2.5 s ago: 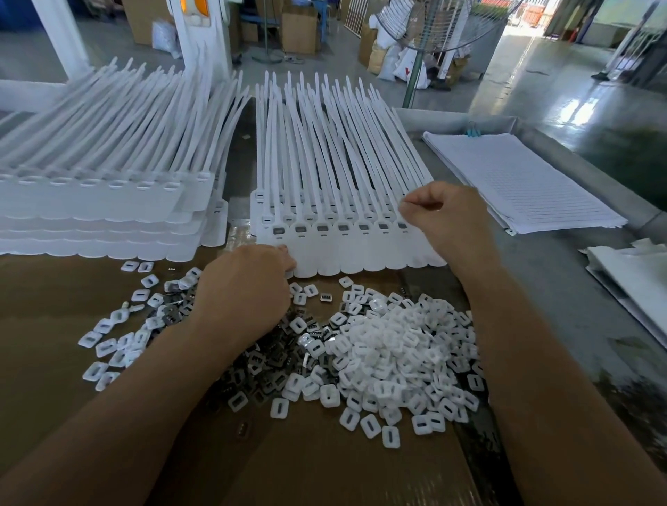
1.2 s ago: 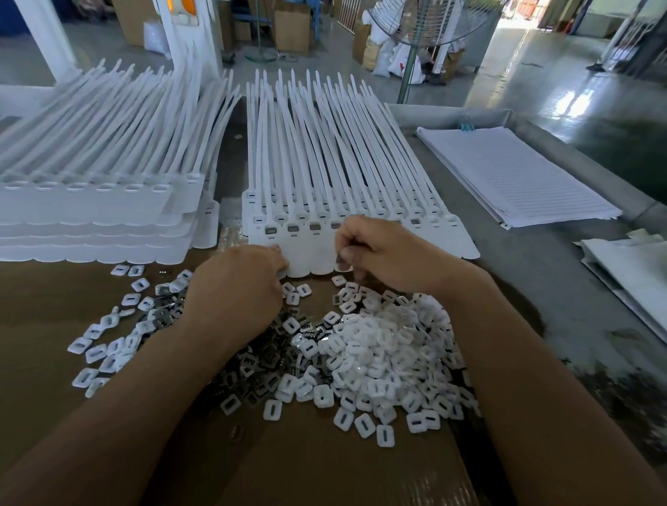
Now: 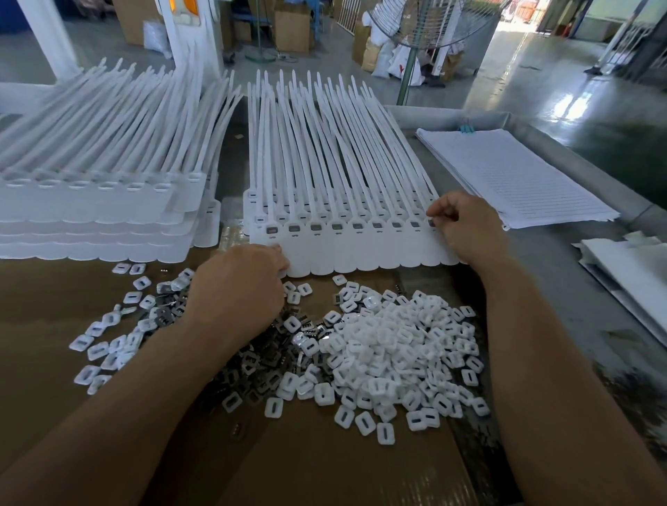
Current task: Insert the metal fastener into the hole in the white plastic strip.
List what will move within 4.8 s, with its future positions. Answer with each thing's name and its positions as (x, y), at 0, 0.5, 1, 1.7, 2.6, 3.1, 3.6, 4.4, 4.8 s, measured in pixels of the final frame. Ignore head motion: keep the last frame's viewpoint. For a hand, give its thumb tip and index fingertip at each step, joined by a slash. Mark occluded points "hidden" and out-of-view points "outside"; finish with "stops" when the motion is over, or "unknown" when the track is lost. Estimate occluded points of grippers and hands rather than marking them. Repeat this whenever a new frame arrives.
small metal fastener: hidden hidden hidden hidden hidden (337, 278) (450, 196) (449, 222) (448, 221)
right hand: (434, 216)/(425, 211) (431, 217)/(430, 208) (442, 209)/(430, 202) (328, 303)/(327, 294) (327, 287)/(333, 285) (334, 278)/(329, 275) (450, 196)/(447, 187) (451, 219)/(447, 218) (451, 220)/(447, 217)

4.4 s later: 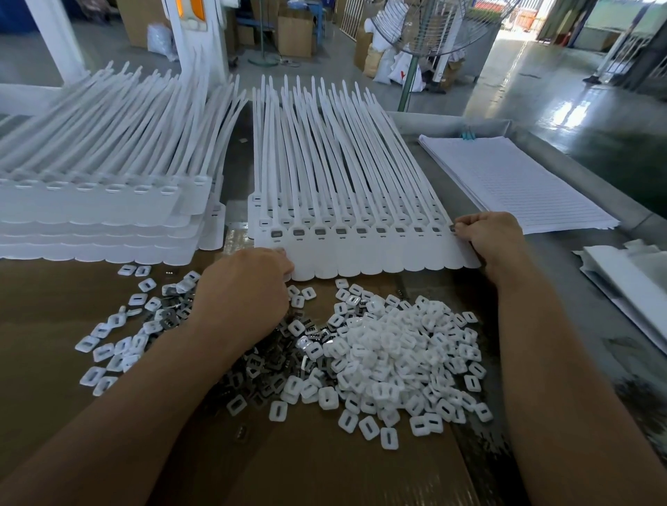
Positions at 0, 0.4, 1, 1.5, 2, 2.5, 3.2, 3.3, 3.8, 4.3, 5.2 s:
white slotted plastic cap: hidden hidden hidden hidden hidden (362, 314) (357, 284) (352, 278) (308, 234) (275, 234) (278, 238)
left hand: (269, 270)/(286, 273) (268, 271)/(285, 270) (269, 272)/(287, 269) (272, 272)/(288, 269) (273, 267)/(296, 260) (274, 266)/(290, 265) (274, 273)/(291, 266) (274, 276)/(289, 266) (278, 270)/(293, 257) (284, 269)/(294, 266) (284, 274)/(292, 270)
right hand: (454, 225)/(451, 224) (454, 226)/(450, 223) (458, 223)/(462, 203) (430, 209)/(426, 205) (376, 322)/(363, 308) (357, 329)/(348, 321) (349, 287)/(356, 291) (348, 280)/(350, 279) (308, 235)/(302, 233) (274, 230)/(267, 230) (281, 227)/(279, 221)

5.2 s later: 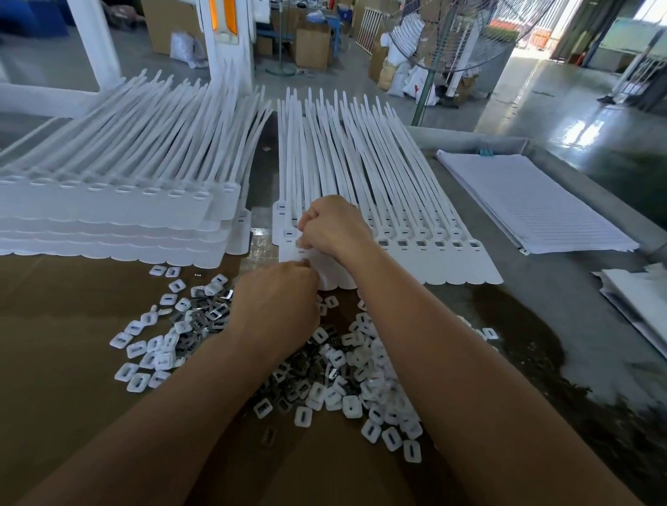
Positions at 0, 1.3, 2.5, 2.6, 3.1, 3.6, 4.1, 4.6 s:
white slotted plastic cap: hidden (376, 320) (322, 241) stops
right hand: (302, 233)/(300, 227) (372, 325)/(372, 318) (330, 231)/(328, 237) (332, 234)/(331, 236) (326, 234)/(319, 228) (323, 233)/(320, 231) (367, 299)/(362, 290) (384, 325)/(382, 315)

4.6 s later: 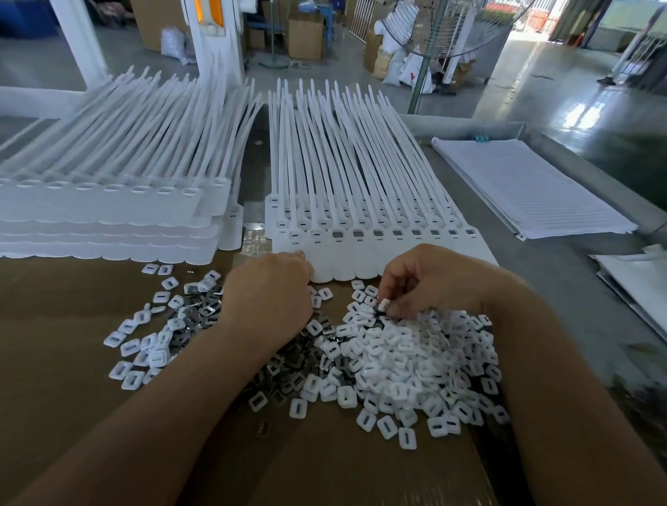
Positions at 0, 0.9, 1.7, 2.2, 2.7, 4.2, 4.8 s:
white slotted plastic cap: (384, 305) (349, 224) (337, 232) stops
white slotted plastic cap: hidden hidden hidden hidden hidden (390, 304) (384, 274)
right hand: (380, 318)/(377, 308) (348, 219)/(346, 223) (340, 228)/(338, 225) (336, 232)/(338, 227) (382, 309)/(377, 296) (387, 314)/(377, 300) (382, 267)/(376, 272)

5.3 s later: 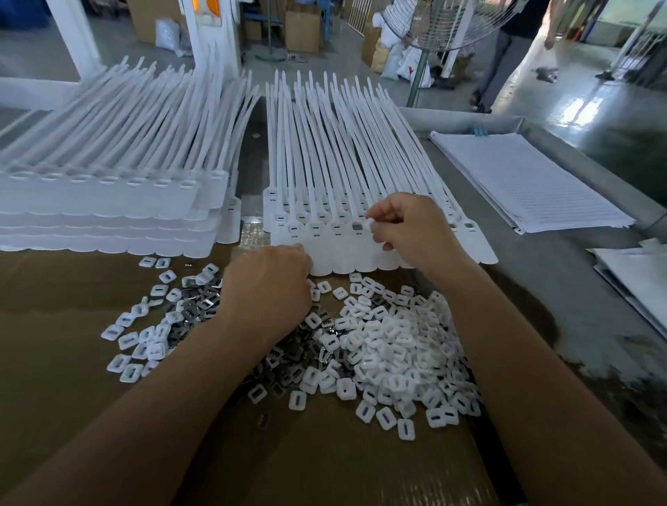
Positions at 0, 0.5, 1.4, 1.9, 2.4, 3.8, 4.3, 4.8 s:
white slotted plastic cap: (370, 222) (356, 225) stops
white slotted plastic cap: hidden hidden hidden hidden (375, 287) (375, 223) stops
right hand: (371, 224)/(364, 216) (357, 218)/(349, 217) (351, 219)/(346, 212) (379, 246)/(373, 241) (365, 285)/(369, 284) (377, 218)/(366, 216) (375, 217)/(369, 212) (396, 292)/(398, 284)

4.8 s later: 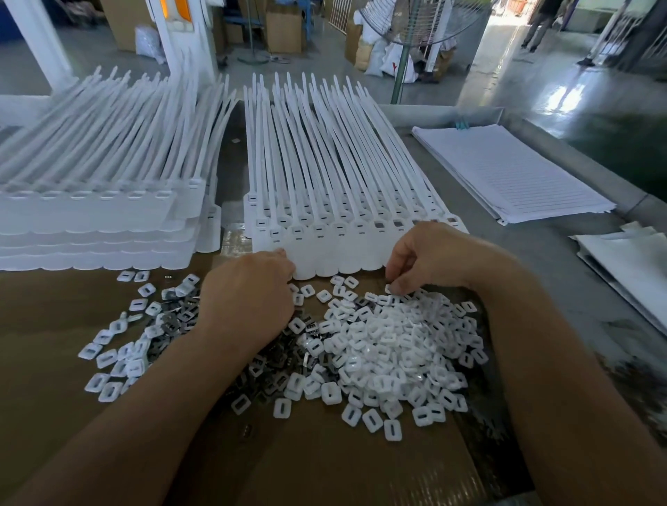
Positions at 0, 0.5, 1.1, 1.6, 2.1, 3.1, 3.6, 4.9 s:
white slotted plastic cap: (391, 289) (387, 261) (395, 220) (382, 215) (377, 223) stops
white slotted plastic cap: (351, 282) (351, 282) (351, 282) (351, 282) (351, 282) (351, 282) (347, 282) (399, 220)
right hand: (381, 291)/(383, 283) (383, 254)/(391, 245) (381, 224)/(383, 212) (382, 213)/(377, 205) (377, 214)/(370, 212) (347, 274)/(338, 268) (343, 279)/(336, 277) (397, 215)/(393, 208)

